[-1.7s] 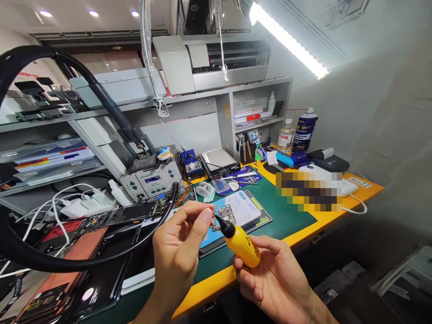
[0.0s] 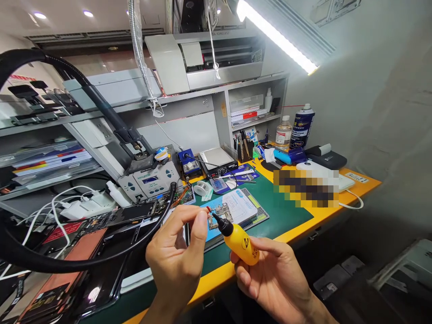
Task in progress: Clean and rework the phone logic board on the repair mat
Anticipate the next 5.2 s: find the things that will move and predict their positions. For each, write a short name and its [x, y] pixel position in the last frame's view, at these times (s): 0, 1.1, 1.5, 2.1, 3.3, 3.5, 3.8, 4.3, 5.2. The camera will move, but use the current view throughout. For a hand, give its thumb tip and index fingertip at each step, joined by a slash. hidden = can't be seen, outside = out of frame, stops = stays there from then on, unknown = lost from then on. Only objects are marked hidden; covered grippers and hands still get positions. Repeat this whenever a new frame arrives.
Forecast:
yellow squeeze bottle with black nozzle: [239, 242] [240, 244] [241, 246] [242, 247] [239, 245] [239, 244] [257, 214] [279, 171] [265, 146]
left hand: [203, 213]/[210, 219] [201, 215]/[208, 217] [198, 218]/[203, 220] [201, 216]/[204, 221] [226, 231]/[227, 223] [225, 224]/[225, 220] [251, 203]/[246, 205] [214, 189]/[210, 181] [201, 199]/[199, 192]
right hand: [247, 237]/[234, 248] [248, 244]/[238, 247] [251, 250]/[243, 244] [253, 250]/[244, 248] [240, 236]/[231, 260] [246, 229]/[226, 265] [247, 226]/[249, 213] [282, 169]/[271, 166] [271, 145]/[258, 135]

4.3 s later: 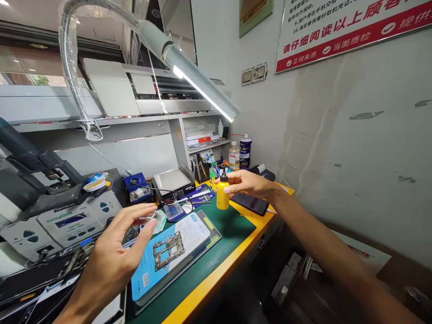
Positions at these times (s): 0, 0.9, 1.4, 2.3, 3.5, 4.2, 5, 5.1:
yellow squeeze bottle with black nozzle: [223, 193] [201, 176] [217, 185] [212, 181] stops
left hand: [158, 221]/[156, 211] [143, 237]/[142, 227] [140, 235]/[143, 226] [145, 239]/[147, 236] [145, 239]/[150, 237] [148, 241]/[153, 238] [136, 235]/[144, 232] [130, 231]/[140, 229]
right hand: [223, 191]/[217, 188] [205, 175]/[198, 165] [210, 181]/[220, 178] [208, 174]/[212, 172] stops

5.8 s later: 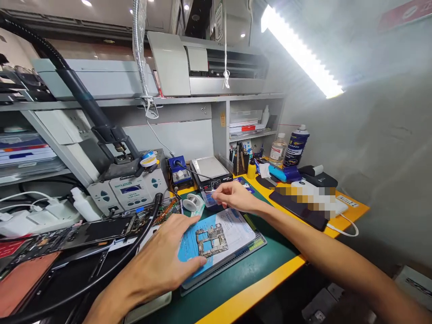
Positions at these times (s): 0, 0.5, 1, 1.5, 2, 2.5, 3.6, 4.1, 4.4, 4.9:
phone logic board: [212, 240] [209, 229] [205, 211] [205, 216] [204, 219] [203, 220] [203, 218] [204, 217] [202, 217] [201, 215]
left hand: [200, 250]/[200, 217] [198, 241]/[201, 210] [195, 224]/[199, 199] [192, 234]/[189, 204] [188, 239]/[185, 208] [186, 241]/[182, 208] [191, 241]/[185, 205] [193, 247]/[181, 204] [193, 238]/[186, 203] [193, 230]/[184, 204]
right hand: [209, 197]/[216, 201] [214, 197]/[216, 198] [215, 214]/[214, 206] [214, 216]/[213, 210] [220, 231]/[204, 198] [216, 232]/[204, 200] [211, 215]/[206, 219] [211, 215]/[206, 218] [211, 215]/[207, 216] [216, 214]/[213, 210]

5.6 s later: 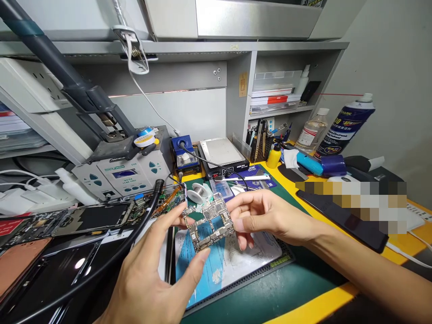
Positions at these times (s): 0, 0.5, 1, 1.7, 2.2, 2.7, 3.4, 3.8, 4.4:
phone logic board: [209, 223] [211, 224] [211, 225] [215, 244] stops
metal tweezers: hidden hidden hidden hidden [243, 185] [251, 182] [259, 170] [254, 175] [250, 178]
left hand: [197, 245]/[184, 206] [192, 246]/[185, 207] [192, 245]/[186, 209] [196, 257]/[198, 230] [195, 256]/[198, 230] [196, 255]/[197, 227] [202, 258]/[203, 235] stops
right hand: [234, 230]/[225, 214] [237, 229]/[224, 212] [237, 231]/[226, 214] [263, 149]/[268, 167] [254, 186]/[253, 189] [258, 186]/[257, 188] [249, 177]/[259, 184] [247, 182]/[246, 186] [245, 182]/[244, 185]

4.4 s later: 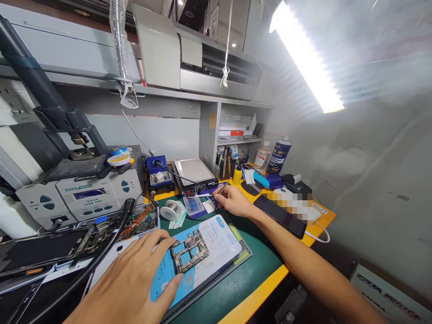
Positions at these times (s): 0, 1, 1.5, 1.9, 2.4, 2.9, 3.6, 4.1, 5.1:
metal tweezers: [219, 193] [220, 190] [220, 189] [222, 189] [223, 187] [221, 189] [220, 191] [223, 187] [214, 212]
left hand: [175, 267]/[177, 241] [175, 267]/[178, 242] [176, 267]/[178, 242] [176, 267]/[177, 243] [177, 266]/[178, 242] [175, 267]/[178, 245] [175, 268]/[178, 244] [175, 269]/[177, 244] [183, 244]/[188, 250]
right hand: [215, 197]/[214, 199] [214, 194]/[213, 194] [213, 194]/[212, 194] [210, 191]/[218, 201] [214, 189]/[217, 194] [213, 188]/[221, 199] [211, 191]/[220, 200] [215, 184]/[224, 195] [186, 222]/[206, 240]

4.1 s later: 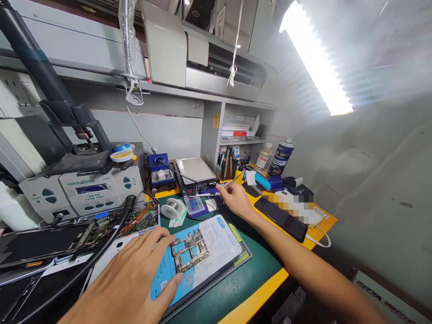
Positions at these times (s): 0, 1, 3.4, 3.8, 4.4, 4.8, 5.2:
metal tweezers: [225, 187] [216, 212] [237, 219] [232, 228] [229, 239] stops
left hand: [175, 267]/[177, 243] [184, 243]/[189, 249] unknown
right hand: [216, 184]/[225, 196] [188, 221]/[207, 239] [201, 230]/[199, 228] [199, 238]/[197, 230] [199, 245]/[196, 239] [198, 249]/[197, 243] [200, 251]/[202, 246]

